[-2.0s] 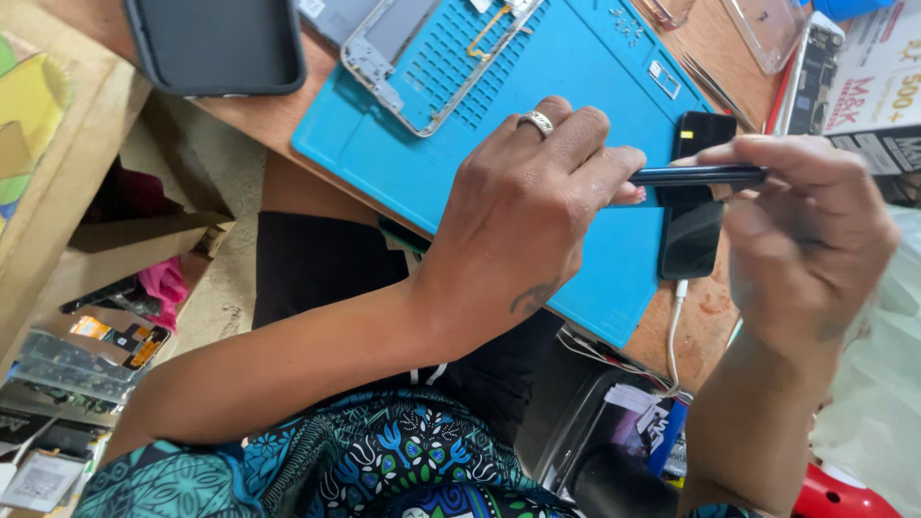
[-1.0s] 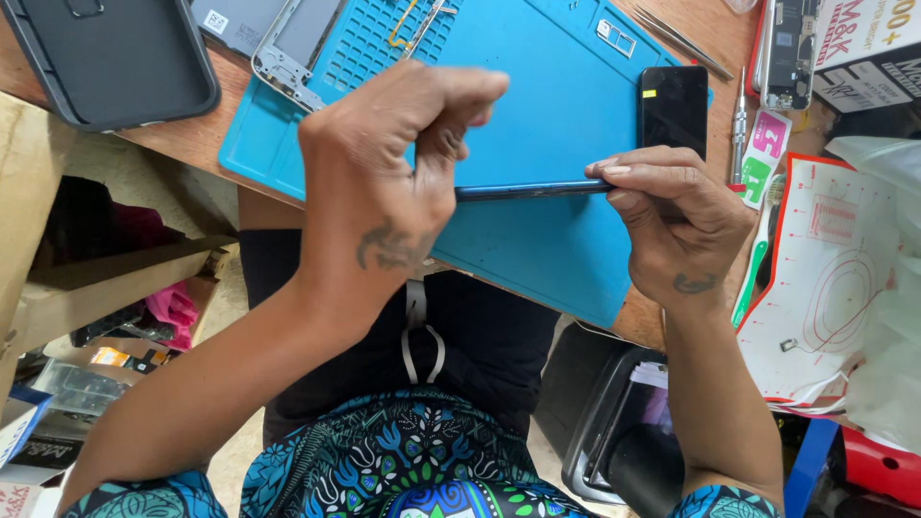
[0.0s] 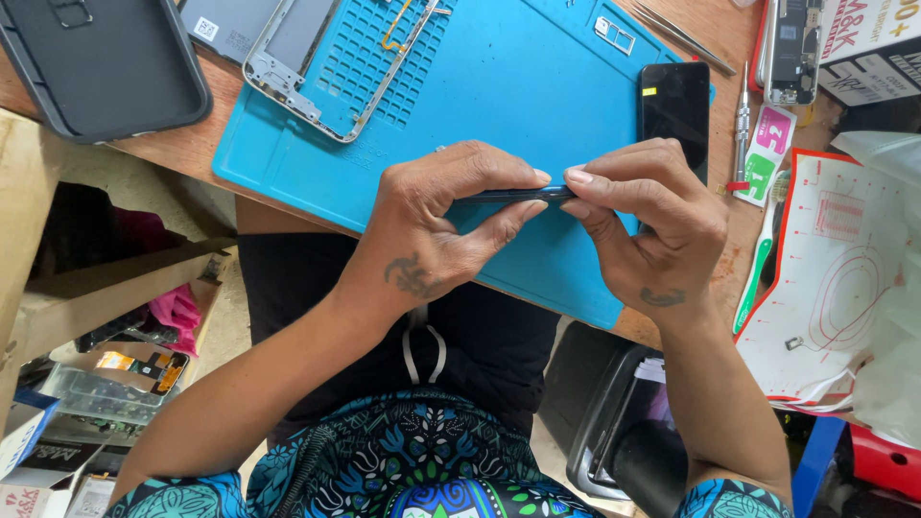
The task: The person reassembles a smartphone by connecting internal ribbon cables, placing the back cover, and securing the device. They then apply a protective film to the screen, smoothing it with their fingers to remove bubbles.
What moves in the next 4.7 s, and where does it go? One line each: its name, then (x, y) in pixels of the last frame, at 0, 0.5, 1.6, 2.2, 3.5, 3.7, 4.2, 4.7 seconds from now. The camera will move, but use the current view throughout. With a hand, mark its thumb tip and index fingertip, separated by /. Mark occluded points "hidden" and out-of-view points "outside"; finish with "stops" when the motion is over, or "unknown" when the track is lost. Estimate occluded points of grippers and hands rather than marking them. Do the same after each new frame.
dark blue smartphone: (540, 194) (566, 191) (611, 190) (621, 191) (517, 202) (540, 187) (585, 168) (553, 218)
left hand: (537, 213)/(540, 187) (539, 211)/(545, 181) (575, 212)/(592, 182) (580, 208)/(591, 194) (505, 221)/(512, 185) (504, 223)/(500, 171) (563, 244)/(550, 207) (567, 245)/(560, 155)
right hand: (559, 204)/(574, 181) (571, 205)/(602, 155) (602, 207)/(629, 173) (600, 201)/(632, 174) (556, 203)/(554, 199) (567, 198)/(619, 163) (627, 209)/(628, 167) (577, 238)/(558, 203)

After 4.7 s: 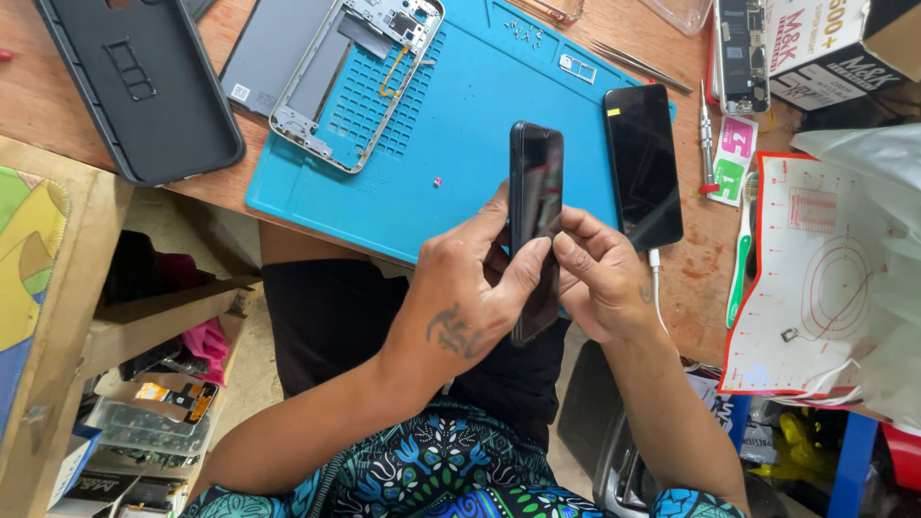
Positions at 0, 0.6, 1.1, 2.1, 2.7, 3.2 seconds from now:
dark blue smartphone: (537, 223) (539, 223) (567, 215) (575, 225) (574, 203) (571, 217)
small dark SIM tray: hidden hidden hidden (578, 179) (555, 168) (539, 160)
left hand: (542, 239)/(531, 169) (552, 211)/(554, 209) (178, 69)/(178, 64) (578, 158)/(563, 173) (567, 121)/(547, 149) (535, 155)/(553, 116)
right hand: (564, 241)/(546, 213) (573, 246)/(561, 208) (582, 246)/(577, 215) (582, 252)/(575, 206) (577, 237)/(585, 193) (577, 245)/(575, 190)

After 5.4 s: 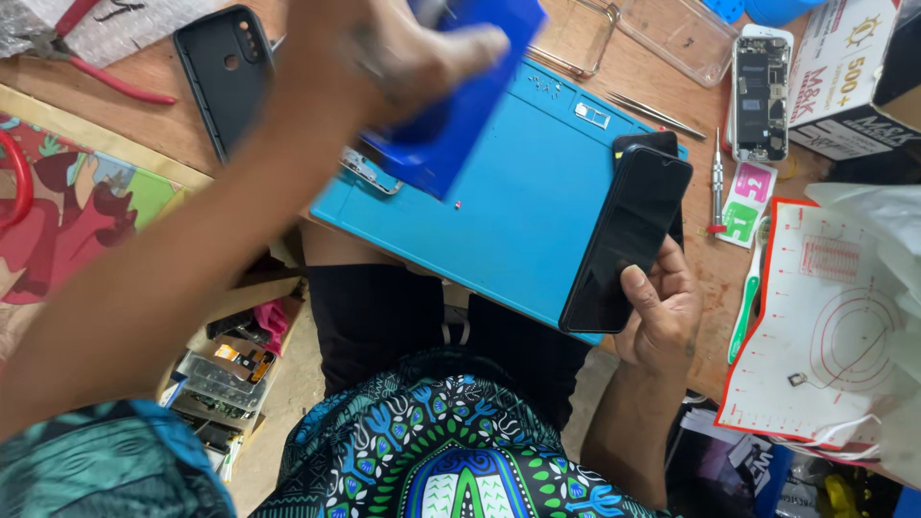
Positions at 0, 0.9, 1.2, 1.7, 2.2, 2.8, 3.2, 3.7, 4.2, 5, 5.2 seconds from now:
dark blue smartphone: (626, 239) (587, 263) (538, 244) (391, 169) (337, 160) (316, 164) (296, 155) (310, 166) (292, 152) (280, 143) (259, 133)
blue tape dispenser: (458, 94) (512, 168) (519, 144) stops
left hand: (507, 69)/(449, 33) (557, 141)/(491, 67) (517, 226)/(519, 191) (387, 170)/(418, 136) (402, 198)/(365, 134) (395, 196)/(334, 133) (372, 178)/(334, 128) (386, 198)/(321, 137) (372, 182)/(319, 125) (360, 167)/(316, 115) (346, 159)/(305, 111)
right hand: (628, 273)/(638, 225) (589, 295)/(616, 244) (559, 281)/(572, 222) (508, 215)/(481, 180) (493, 216)/(454, 187) (439, 248)/(453, 180) (415, 291)/(412, 219) (467, 182)/(421, 180) (412, 218)/(437, 152) (404, 253)/(422, 168) (407, 286)/(393, 208)

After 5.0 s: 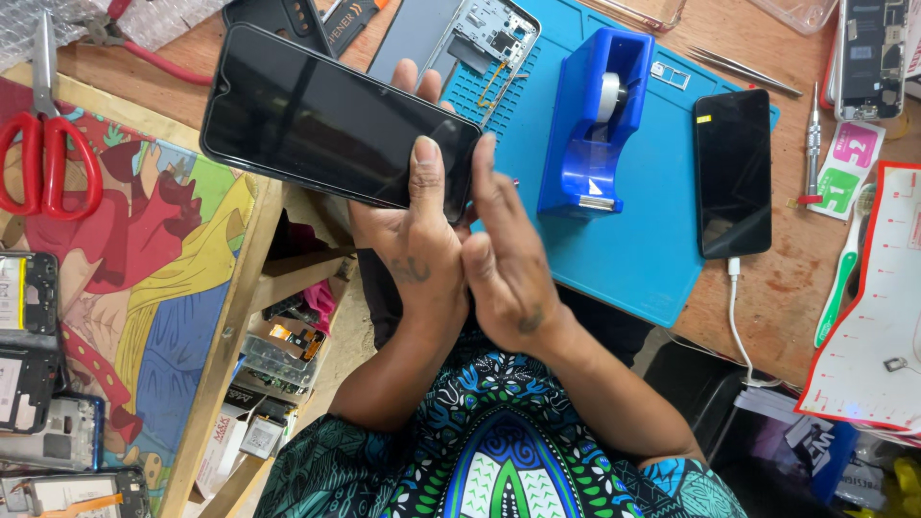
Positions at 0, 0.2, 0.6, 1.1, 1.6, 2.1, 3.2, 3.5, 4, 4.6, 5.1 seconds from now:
dark blue smartphone: (343, 122) (322, 112) (343, 118) (346, 117) (334, 123) (322, 126) (349, 132) (358, 138) (354, 141) (356, 132) (476, 195)
left hand: (426, 146)/(378, 89) (412, 138)/(368, 86) (429, 147)/(389, 89) (424, 153)/(390, 86) (417, 155)/(381, 94) (410, 158)/(358, 88) (430, 169)/(384, 100) (439, 176)/(402, 105) (436, 180)/(395, 109) (432, 177)/(389, 111) (520, 242)/(516, 183)
right hand: (475, 242)/(490, 144) (479, 279)/(460, 190) (511, 176)/(476, 201) (461, 244)/(454, 228) (447, 250)/(472, 216) (492, 184)/(461, 207) (483, 220)/(477, 220) (486, 190)/(496, 176) (517, 176)/(493, 188) (538, 271)/(526, 287) (599, 196)/(597, 188)

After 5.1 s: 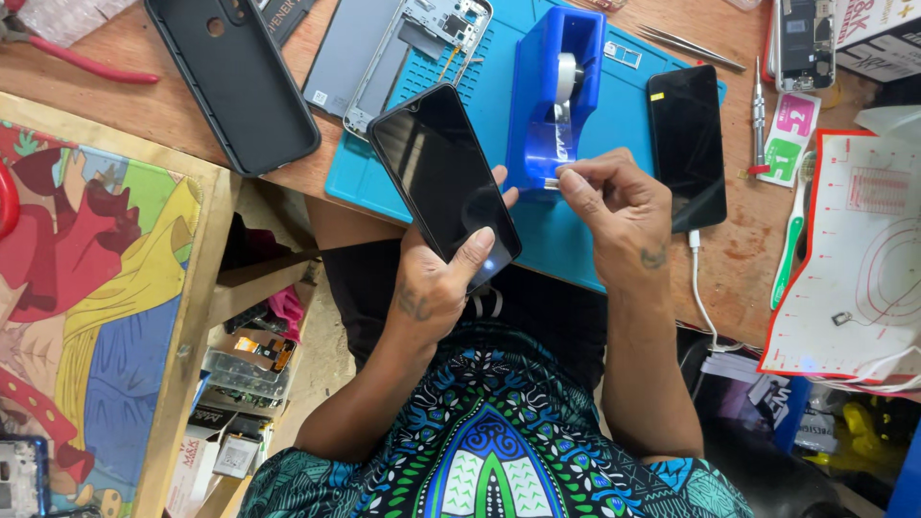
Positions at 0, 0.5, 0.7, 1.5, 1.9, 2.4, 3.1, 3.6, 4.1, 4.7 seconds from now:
dark blue smartphone: (443, 186) (448, 193) (442, 186) (437, 180) (440, 179) (433, 177) (447, 186) (463, 223) (465, 203) (476, 208)
strip of clear tape: hidden (565, 203) (567, 206) (517, 253) (520, 251) (531, 268) (531, 275) hidden hidden hidden
left hand: (491, 232)/(483, 172) (497, 233)/(486, 176) (491, 229)/(481, 169) (498, 230)/(486, 159) (502, 237)/(501, 174) (488, 233)/(494, 167) (485, 225)/(489, 170) (487, 257)/(508, 201) (497, 234)/(496, 184) (509, 238)/(512, 190)
right hand: (566, 181)/(563, 173) (570, 218)/(568, 213) (582, 215)/(579, 213) (527, 261)/(530, 272) (521, 254)/(529, 252) (536, 285)/(525, 258) (526, 285)/(534, 260) (534, 251)/(561, 261) (582, 188)/(579, 178) (571, 219)/(569, 222)

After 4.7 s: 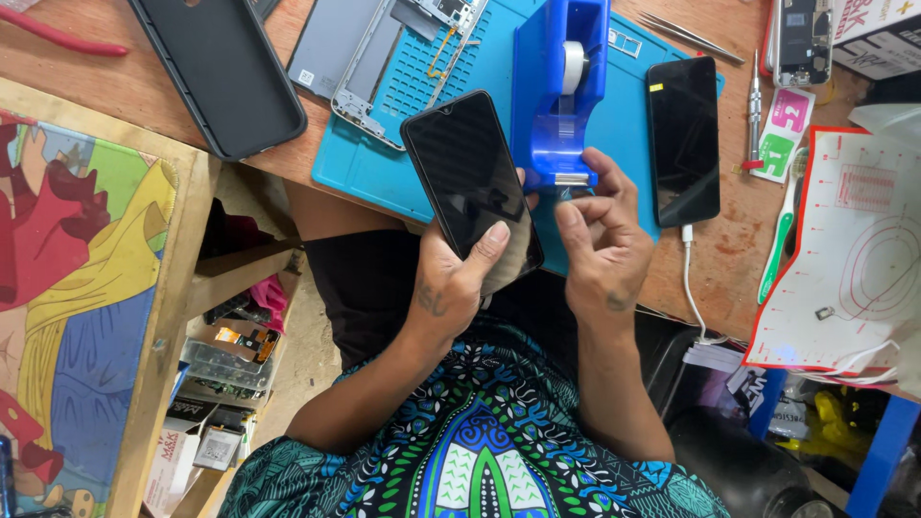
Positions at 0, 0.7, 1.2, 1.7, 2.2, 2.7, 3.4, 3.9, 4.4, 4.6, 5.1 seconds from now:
dark blue smartphone: (471, 193) (458, 155) (452, 150) (458, 152) (437, 147) (433, 146) (485, 207) (415, 174) (568, 258) (569, 244) (395, 137)
strip of clear tape: (567, 196) (509, 270) (508, 259) (506, 263) (505, 266) hidden hidden hidden hidden hidden hidden
left hand: (505, 225)/(508, 175) (497, 210)/(510, 151) (495, 211)/(502, 143) (501, 218)/(527, 178) (472, 211)/(497, 142) (467, 201)/(498, 143) (486, 235)/(522, 181) (450, 220)/(461, 153) (389, 305)/(527, 275) (543, 324)/(584, 281) (479, 207)/(486, 151)
right hand: (567, 207)/(565, 209) (525, 279)/(526, 282) (519, 265)/(524, 274) (511, 260)/(518, 261) (507, 282)/(510, 255) (507, 279)/(505, 236) (541, 265)/(550, 259) (534, 256)/(517, 242) (668, 199)/(651, 196) (628, 155)/(612, 161) (625, 185)/(584, 172)

